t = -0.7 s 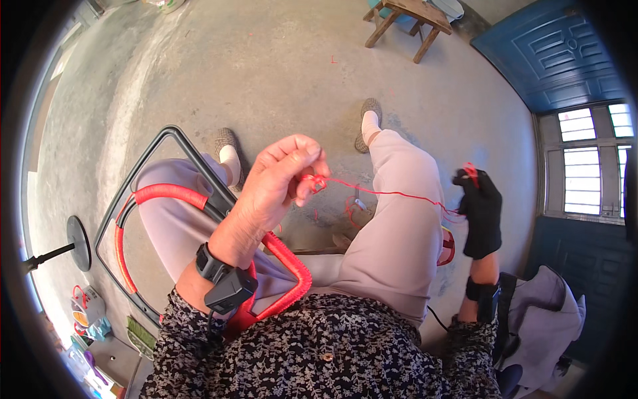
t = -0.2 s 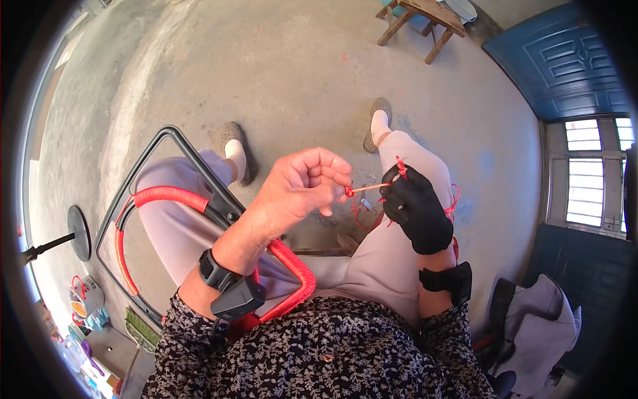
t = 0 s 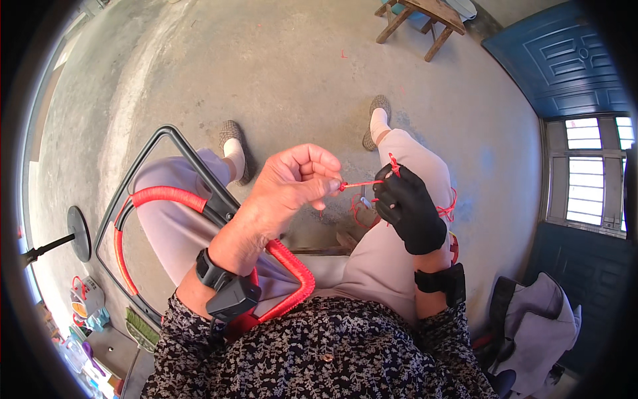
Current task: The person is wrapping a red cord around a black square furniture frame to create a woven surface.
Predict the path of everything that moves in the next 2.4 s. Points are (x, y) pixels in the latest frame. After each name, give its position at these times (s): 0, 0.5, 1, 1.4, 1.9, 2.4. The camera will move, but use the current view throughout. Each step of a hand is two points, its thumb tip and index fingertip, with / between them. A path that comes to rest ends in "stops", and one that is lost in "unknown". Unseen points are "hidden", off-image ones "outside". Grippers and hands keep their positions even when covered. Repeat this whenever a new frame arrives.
red cord: (361, 185) (361, 175) (385, 168) (386, 170) (360, 171) (368, 175)
left hand: (334, 186)/(336, 171) (328, 173)/(327, 156) (338, 180)/(343, 168) (347, 189)/(350, 190) (343, 183)/(344, 184) (342, 192)/(346, 185)
right hand: (384, 181)/(379, 192) (391, 173)/(384, 182) (432, 158)/(419, 165) (424, 159)/(417, 165) (411, 163)/(402, 162) (364, 184)/(363, 181)

